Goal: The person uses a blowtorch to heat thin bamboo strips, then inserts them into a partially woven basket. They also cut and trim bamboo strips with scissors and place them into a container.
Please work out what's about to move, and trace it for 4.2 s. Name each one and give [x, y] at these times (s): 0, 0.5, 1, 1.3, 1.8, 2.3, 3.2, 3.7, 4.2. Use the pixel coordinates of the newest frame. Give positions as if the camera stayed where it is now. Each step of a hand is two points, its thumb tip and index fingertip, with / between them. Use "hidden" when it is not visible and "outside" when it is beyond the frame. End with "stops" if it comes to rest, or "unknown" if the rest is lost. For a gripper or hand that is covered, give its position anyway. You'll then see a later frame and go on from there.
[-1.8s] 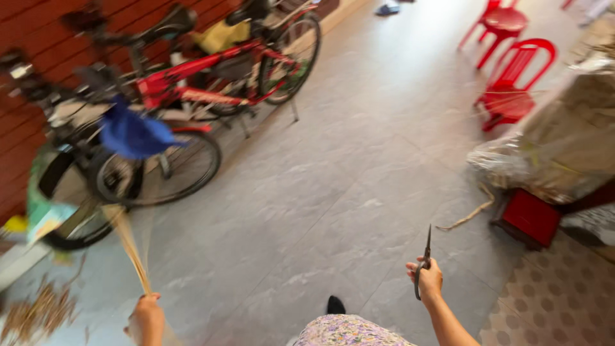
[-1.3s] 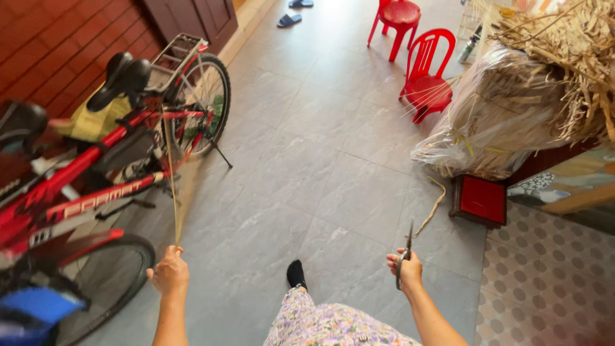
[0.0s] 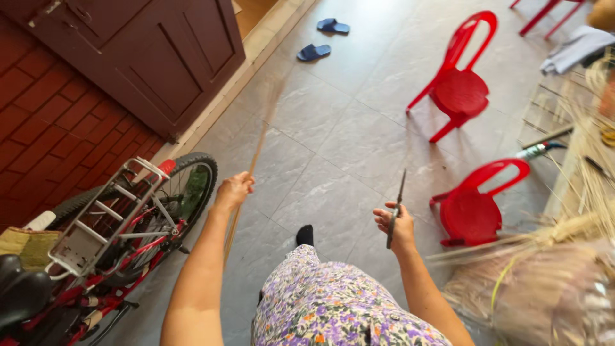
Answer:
black-handled scissors: [396, 210] [408, 128] [366, 7] outside outside outside outside outside outside
bundle of thin bamboo strips: [252, 168] [296, 70] [298, 15] outside outside outside outside outside outside
left hand: [249, 181]/[252, 181] [286, 96]/[287, 99] [296, 42]/[297, 45] outside outside outside outside outside outside
right hand: [383, 211]/[388, 205] [396, 124]/[398, 124] [359, 9]/[358, 13] outside outside outside outside outside outside

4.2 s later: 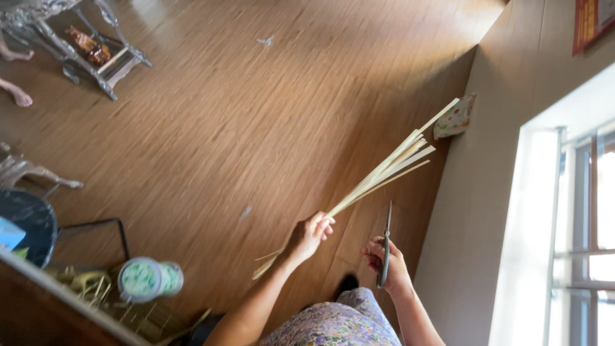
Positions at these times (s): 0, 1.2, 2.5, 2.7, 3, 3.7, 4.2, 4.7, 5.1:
black-handled scissors: [386, 245] [418, 13] outside outside outside outside outside outside outside
bundle of thin bamboo strips: [352, 197] outside outside outside outside outside outside outside outside
left hand: [326, 222]/[331, 223] outside outside outside outside outside outside outside outside
right hand: [373, 243]/[373, 240] [412, 9]/[409, 15] outside outside outside outside outside outside outside

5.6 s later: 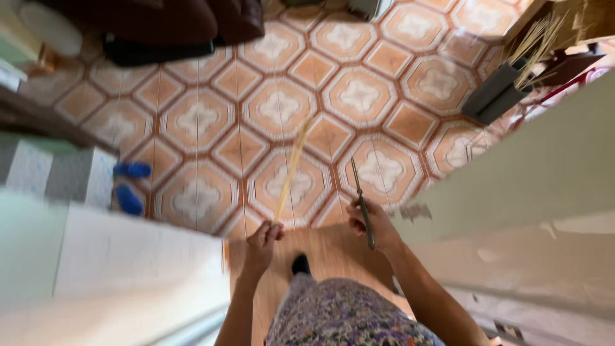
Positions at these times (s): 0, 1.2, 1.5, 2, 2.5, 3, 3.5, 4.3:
black-handled scissors: [362, 205] [405, 8] outside outside outside outside outside outside
bundle of thin bamboo strips: [286, 190] outside outside outside outside outside outside outside
left hand: [276, 226]/[280, 225] outside/[407, 6] outside outside outside outside outside outside
right hand: [350, 209]/[351, 210] [399, 15]/[404, 12] outside outside outside outside outside outside

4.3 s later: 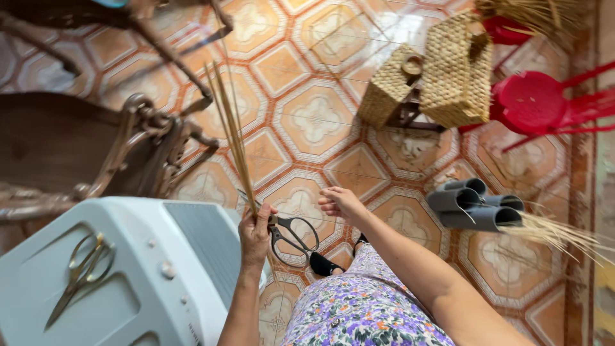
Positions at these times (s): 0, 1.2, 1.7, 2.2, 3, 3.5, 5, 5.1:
black-handled scissors: [277, 225] [489, 90] [541, 45] [551, 16] outside outside [438, 44] [439, 44]
bundle of thin bamboo strips: [244, 178] [524, 44] [564, 3] outside outside outside [426, 76] [434, 80]
left hand: [265, 205]/[274, 212] [501, 72]/[482, 80] [527, 29]/[518, 39] [528, 12]/[527, 16] [480, 13]/[478, 14] [458, 23]/[458, 27] [429, 89]/[428, 92] [433, 89]/[432, 92]
right hand: [325, 190]/[321, 192] [484, 108]/[490, 86] [536, 44]/[526, 45] [548, 17]/[536, 23] [532, 1]/[523, 5] [496, 6]/[494, 7] [445, 51]/[439, 43] [444, 52]/[438, 44]

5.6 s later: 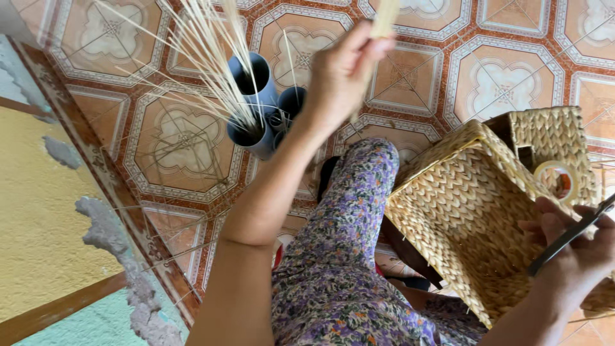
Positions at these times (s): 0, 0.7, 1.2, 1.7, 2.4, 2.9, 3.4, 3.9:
black-handled scissors: [580, 228] [527, 241] [514, 231] [507, 242] [515, 287] outside [511, 304] outside
bundle of thin bamboo strips: [380, 38] [289, 40] [295, 67] [303, 51] stops
partially woven basket with wire rim: [485, 226] [485, 226] [485, 226] [485, 226] [504, 227] [504, 222] [493, 221] [518, 236]
left hand: [384, 43]/[390, 39] [294, 56]/[293, 52] [297, 92]/[288, 81] [361, 108]/[356, 88] [437, 199]/[457, 184] [420, 212]/[429, 214] [415, 208]/[420, 209] [417, 214]/[421, 213]
right hand: [549, 220]/[575, 216] [495, 245]/[515, 241] [485, 236]/[505, 228] [480, 240]/[494, 232] [485, 276]/[499, 268] [516, 321]/[526, 319] [482, 289]/[502, 284] outside

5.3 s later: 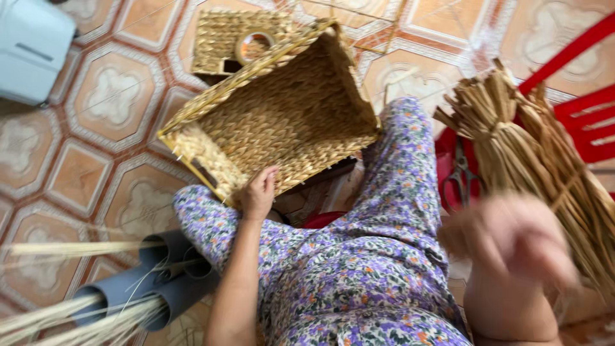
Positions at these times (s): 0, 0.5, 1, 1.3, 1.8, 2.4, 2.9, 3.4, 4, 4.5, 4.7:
partially woven basket with wire rim: [274, 115] [259, 116] [211, 115] [226, 115] [268, 119] [292, 118] [260, 161] [231, 191] [232, 198] [339, 155] [395, 116]
left hand: [270, 172]/[275, 166] [273, 168]/[277, 162] [206, 171]/[183, 168] [219, 164]/[198, 158] [225, 162]/[227, 156] [217, 166]/[213, 159] [245, 188]/[250, 187] [244, 220]/[242, 196] [164, 214]/[179, 197] [209, 242]/[216, 233] [205, 235]/[210, 228]
right hand: [469, 201]/[439, 176] [429, 289]/[407, 267] [359, 259]/[334, 228] [433, 247]/[423, 233] [386, 91]/[385, 83] [415, 37]/[413, 34] [367, 102]/[360, 97] [302, 236]/[284, 203] [349, 195]/[326, 180] [354, 214]/[329, 198] [391, 170]/[373, 142]

